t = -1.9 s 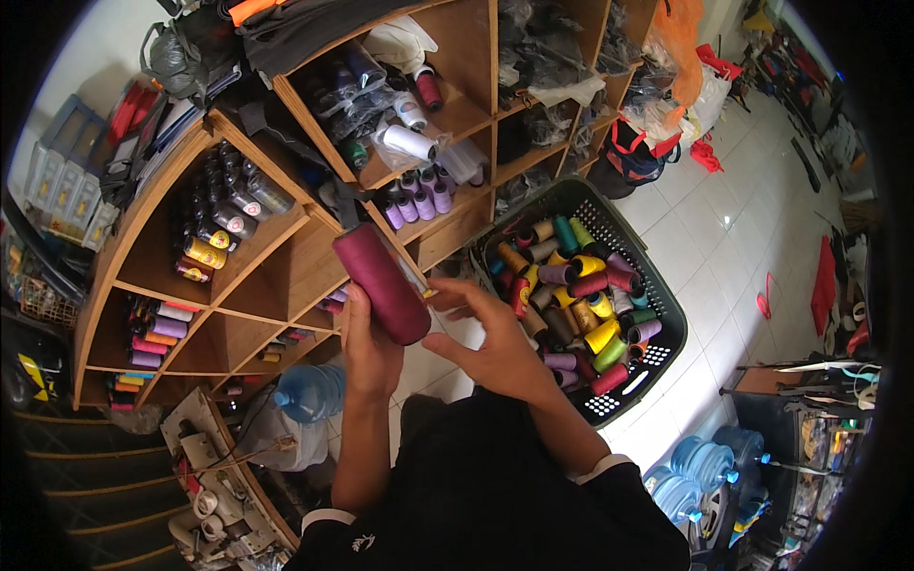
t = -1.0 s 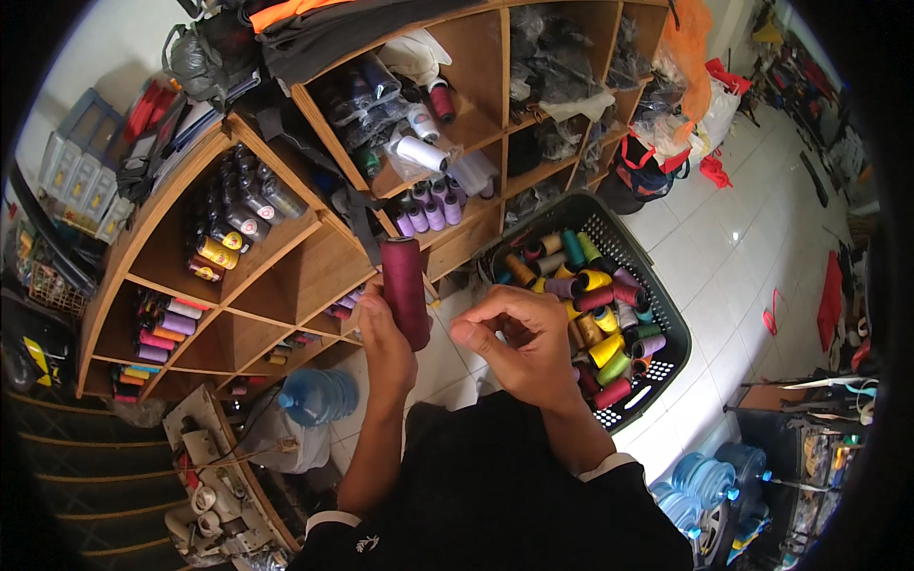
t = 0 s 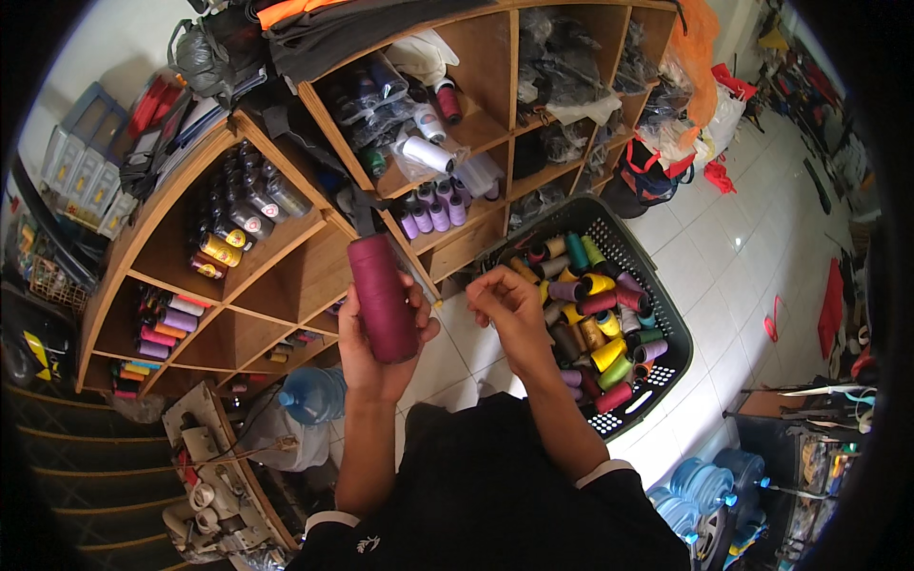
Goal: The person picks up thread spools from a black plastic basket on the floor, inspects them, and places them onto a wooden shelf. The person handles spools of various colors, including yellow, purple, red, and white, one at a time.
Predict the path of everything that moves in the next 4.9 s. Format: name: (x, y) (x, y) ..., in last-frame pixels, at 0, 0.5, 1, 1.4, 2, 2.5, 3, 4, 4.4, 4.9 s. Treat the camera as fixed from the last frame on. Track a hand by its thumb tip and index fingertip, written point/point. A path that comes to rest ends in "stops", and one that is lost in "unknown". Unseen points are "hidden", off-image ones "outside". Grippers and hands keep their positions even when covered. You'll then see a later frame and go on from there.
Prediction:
magenta thread spool: (383, 297) (404, 290) (404, 301) (376, 302) (376, 315) (368, 309) (368, 269) (365, 275) (363, 310) (382, 314)
left hand: (348, 286)/(405, 276) (377, 298)/(388, 267) (391, 308)/(384, 270) (331, 296)/(373, 272) (336, 309)/(383, 280) (322, 303)/(369, 281) (339, 288)/(350, 263) (345, 287)/(341, 272) (327, 298)/(368, 277) (349, 300)/(393, 276)
right hand: (472, 294)/(472, 291) (421, 335)/(437, 287) (442, 321)/(448, 310) (465, 303)/(467, 305) (429, 342)/(422, 298) (441, 330)/(446, 330) (469, 319)/(464, 318) (440, 337)/(441, 341) (463, 286)/(450, 305) (498, 236)/(487, 258)

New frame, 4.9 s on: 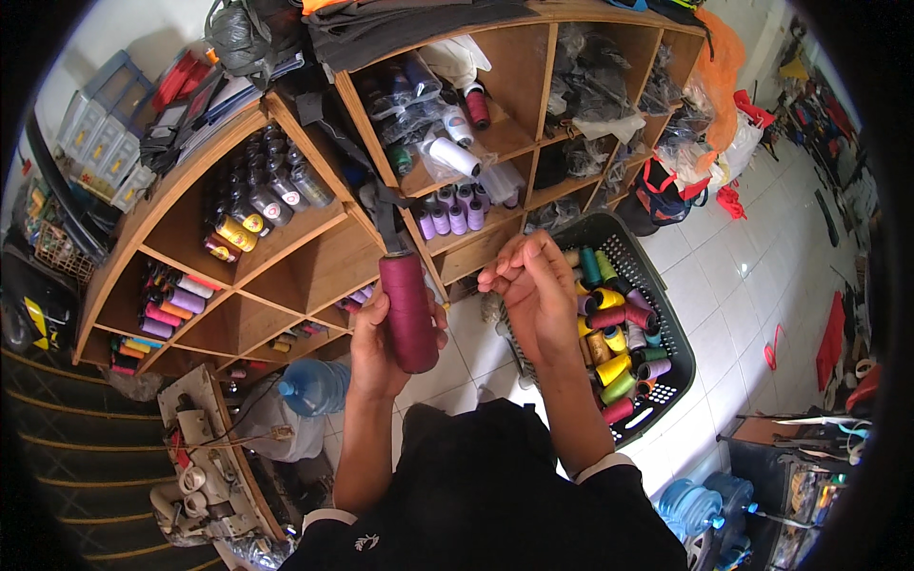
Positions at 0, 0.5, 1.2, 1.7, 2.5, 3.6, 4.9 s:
magenta thread spool: (408, 311) (390, 301) (371, 303) (386, 305) (400, 287) (398, 311) (315, 325)
left hand: (377, 295)/(421, 274) (353, 289)/(396, 259) (328, 282)/(374, 262) (323, 278)/(384, 253) (395, 289)/(367, 272) (388, 298)/(368, 304) (317, 338)/(308, 321)
right hand: (531, 244)/(519, 264) (460, 353)/(477, 329) (392, 336)/(397, 311) (424, 294)/(417, 307) (435, 313)/(439, 303) (401, 335)/(408, 295) (327, 332)/(325, 318)

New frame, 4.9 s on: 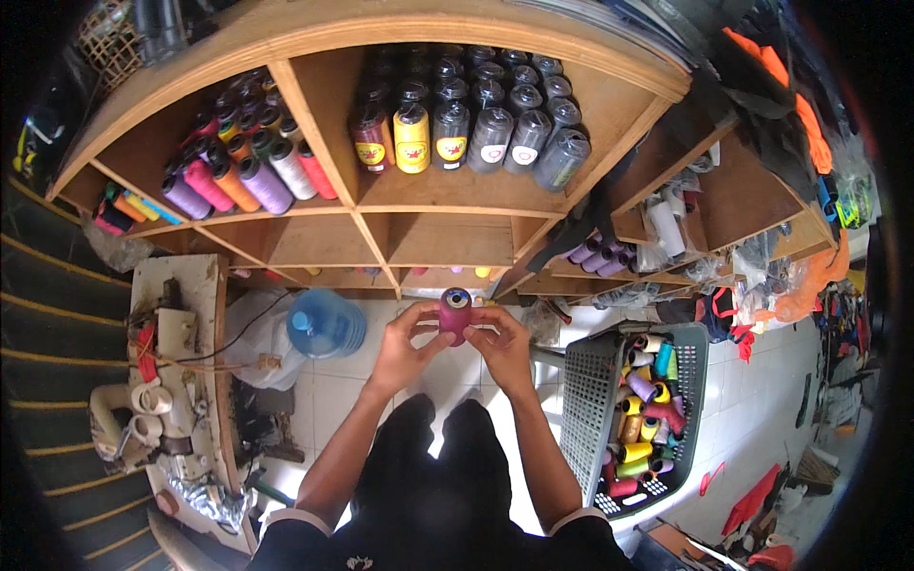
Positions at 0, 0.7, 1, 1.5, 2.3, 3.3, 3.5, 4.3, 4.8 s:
magenta thread spool: (454, 315) (471, 185) (487, 161) hidden hidden hidden hidden hidden hidden
left hand: (453, 335)/(447, 306) (471, 197)/(464, 186) (486, 167)/(479, 156) (488, 159)/(486, 150) (481, 157)/(481, 149) (454, 398)/(458, 400) (384, 403)/(382, 410) (465, 397)/(461, 397) (413, 434)/(409, 435)
right hand: (467, 331)/(470, 311) (473, 203)/(479, 187) (476, 171)/(491, 160) (472, 156)/(496, 148) (477, 160)/(478, 151) (506, 415)/(502, 418) (529, 453)/(525, 466) (600, 437)/(598, 438) (619, 396)/(614, 404)

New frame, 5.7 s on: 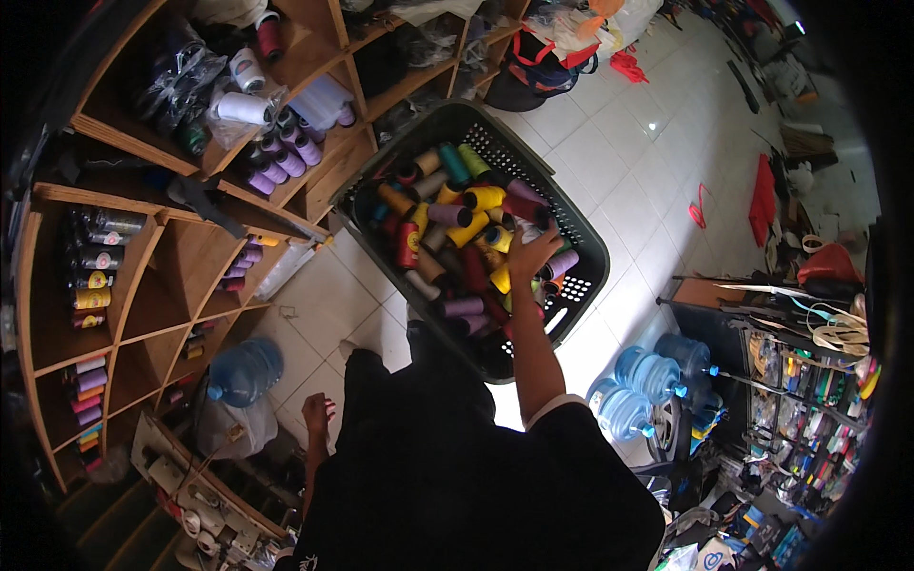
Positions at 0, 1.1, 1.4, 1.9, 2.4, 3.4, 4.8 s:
left hand: (320, 393)/(323, 395) (324, 422)/(327, 421) (332, 447)/(335, 447) (321, 436)/(323, 436) (324, 430)/(326, 430) (321, 402)/(323, 403) (204, 399)/(216, 324)
right hand: (519, 227)/(546, 221) (465, 199)/(489, 182) (446, 188)/(471, 159) (436, 185)/(461, 167) (477, 180)/(495, 182) (483, 177)/(490, 167) (274, 378)/(264, 325)

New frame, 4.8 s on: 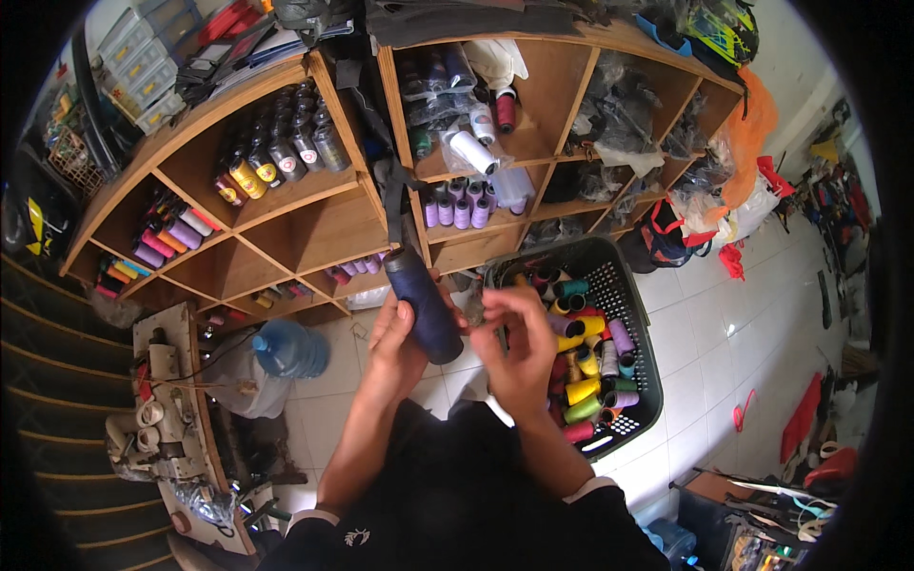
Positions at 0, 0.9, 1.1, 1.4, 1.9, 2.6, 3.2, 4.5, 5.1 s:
navy blue thread spool: (423, 304) (351, 308) (328, 307) (269, 325) (252, 327) (312, 271) (337, 206) hidden hidden
left hand: (401, 307)/(431, 271) (329, 308)/(352, 286) (309, 310)/(329, 286) (250, 325)/(274, 303) (241, 325)/(250, 307) (321, 280)/(311, 266) (339, 206)/(334, 198) unknown
right hand: (465, 330)/(486, 292) (374, 287)/(379, 293) (345, 291)/(349, 293) (283, 306)/(290, 303) (255, 309)/(264, 311) (308, 299)/(319, 270) (330, 213)/(342, 200) (353, 192)/(357, 183) (332, 231)/(330, 218)

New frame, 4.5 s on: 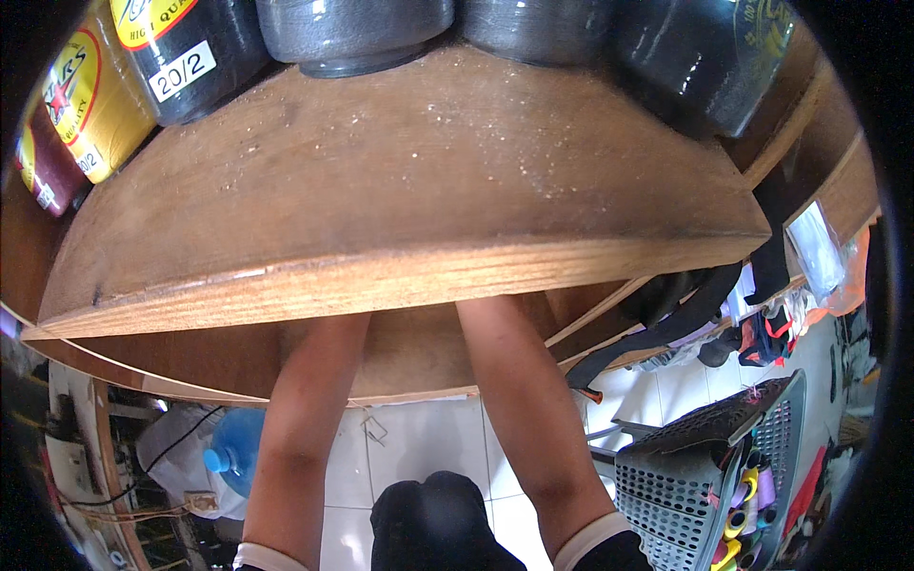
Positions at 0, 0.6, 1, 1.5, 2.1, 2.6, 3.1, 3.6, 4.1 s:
right hand: (416, 221)/(423, 203) (375, 319)/(372, 284) (414, 330)/(411, 286) (377, 271)/(388, 247) (393, 247)/(402, 235) (398, 235)/(413, 224) (381, 282)/(406, 260) (504, 559)/(496, 558) outside

